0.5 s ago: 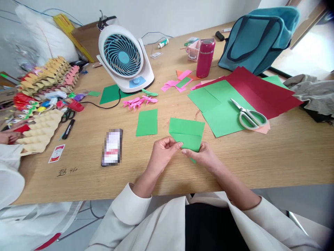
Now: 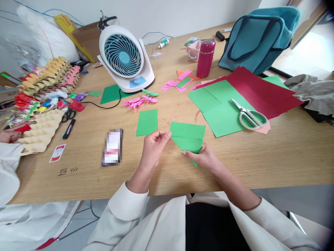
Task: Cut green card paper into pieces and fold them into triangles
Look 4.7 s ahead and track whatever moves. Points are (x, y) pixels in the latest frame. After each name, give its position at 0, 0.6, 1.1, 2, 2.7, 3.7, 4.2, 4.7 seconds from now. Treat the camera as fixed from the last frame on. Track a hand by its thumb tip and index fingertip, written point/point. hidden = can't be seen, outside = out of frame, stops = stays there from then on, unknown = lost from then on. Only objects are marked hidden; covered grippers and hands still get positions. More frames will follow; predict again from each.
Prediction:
folded green card paper: (188, 138) (186, 134) (178, 131) (185, 137) (181, 136) (172, 133) (168, 130) (171, 133)
white-handled scissors: (249, 116) (249, 116) (249, 116) (249, 116) (249, 116) (233, 131) (208, 175) (201, 173)
left hand: (172, 133)/(169, 139) (179, 137)/(173, 146) (164, 127)/(163, 132) (179, 136)/(178, 137) (173, 134)/(178, 131) (168, 133)/(168, 123) (168, 138)/(165, 118) (171, 144)/(168, 121)
right hand: (181, 153)/(192, 156) (182, 150)/(191, 155) (179, 159)/(191, 163) (188, 142)/(193, 154) (215, 131)/(211, 130) (232, 139)/(229, 137) (203, 182)/(204, 186) (196, 178)/(197, 184)

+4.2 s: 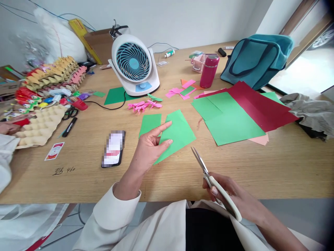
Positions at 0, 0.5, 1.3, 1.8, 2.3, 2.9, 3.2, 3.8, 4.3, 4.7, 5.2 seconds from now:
folded green card paper: (175, 135) (178, 138) stops
white-handled scissors: (213, 182) (206, 179) (204, 177) (203, 177) stops
left hand: (175, 142)/(172, 123) (178, 149)/(175, 126) (179, 152)/(177, 128) (179, 152)/(177, 130) (179, 152)/(182, 145) (178, 153)/(184, 138) (178, 153)/(183, 138) (178, 153)/(182, 135) (178, 153)/(182, 135) (177, 152)/(180, 135) (177, 153)/(179, 128)
right hand: (207, 188)/(206, 194) (201, 184)/(201, 191) (198, 180)/(200, 191) (197, 182)/(199, 192) (196, 182)/(197, 191) (196, 181)/(196, 191) (196, 181)/(197, 191) (196, 182)/(196, 191) (196, 182)/(197, 191) (196, 182)/(203, 194) (196, 186)/(203, 196)

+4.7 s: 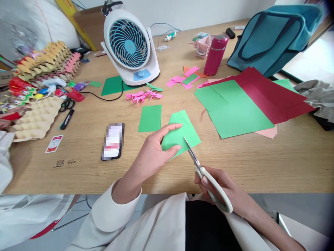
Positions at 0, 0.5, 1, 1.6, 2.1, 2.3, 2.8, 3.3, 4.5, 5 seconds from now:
folded green card paper: (179, 134) (181, 133) (180, 133) (183, 134) (184, 137) (185, 138) (184, 139) (185, 141) (189, 146) (187, 147)
white-handled scissors: (205, 173) (205, 174) (204, 175) (205, 173) (202, 172) (203, 172) (202, 169) (201, 169) (203, 166) (202, 166)
left hand: (178, 146)/(182, 127) (178, 147)/(180, 119) (179, 149)/(179, 117) (182, 152)/(183, 116) (179, 143)/(177, 130) (178, 141)/(177, 141) (180, 143)/(182, 140) (179, 144)/(181, 140) (184, 149)/(187, 145) (185, 149)/(187, 145)
right hand: (198, 177)/(205, 189) (198, 182)/(204, 191) (198, 183)/(202, 190) (198, 180)/(202, 188) (196, 178)/(199, 187) (196, 178)/(199, 186) (196, 175)/(196, 182) (195, 175)/(196, 182) (195, 170)/(200, 181) (195, 171)/(197, 179)

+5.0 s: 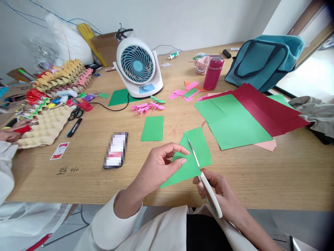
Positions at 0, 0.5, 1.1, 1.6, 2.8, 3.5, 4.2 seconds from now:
folded green card paper: (188, 158) (187, 159) (188, 161) (187, 161) (186, 164) (186, 172) (186, 176)

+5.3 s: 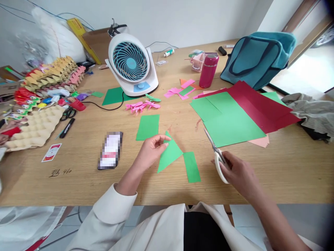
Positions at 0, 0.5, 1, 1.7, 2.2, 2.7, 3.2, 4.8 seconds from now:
folded green card paper: (169, 153) (173, 118) (174, 114) stops
white-handled scissors: (218, 154) (246, 132) (249, 128) stops
green card strip: (192, 167) (192, 167) (192, 167) (190, 165) (191, 172) (192, 171) (206, 186) (185, 90)
left hand: (169, 144)/(171, 141) (167, 117)/(170, 111) (175, 131)/(175, 125) (175, 132)/(177, 126) (173, 132)/(176, 127) (173, 133)/(177, 129) (173, 134)/(178, 132) (172, 135)/(177, 133)
right hand: (214, 161)/(221, 165) (244, 136)/(250, 134) (248, 133)/(254, 130) (194, 175)/(186, 164) (193, 177)/(190, 171) (191, 188)/(189, 165) (220, 200)/(208, 193) (212, 112)/(218, 106)

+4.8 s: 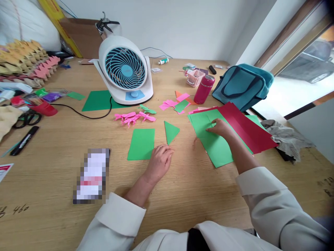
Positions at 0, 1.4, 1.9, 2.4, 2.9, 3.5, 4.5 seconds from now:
rectangular green card sheet: (202, 122) (183, 155) (185, 155) (181, 157) (182, 159) (185, 159) (187, 178)
left hand: (170, 155)/(176, 153) (178, 158)/(175, 155) (177, 162)/(180, 161) (176, 165)/(182, 165) (178, 165)/(186, 160) (154, 149)/(165, 137) (167, 149)/(164, 156)
right hand: (206, 130)/(211, 124) (202, 154)/(201, 155) (199, 155)/(199, 144) (196, 159)/(195, 156) (198, 162)/(196, 160) (202, 163)/(200, 164) (201, 171)/(203, 174)

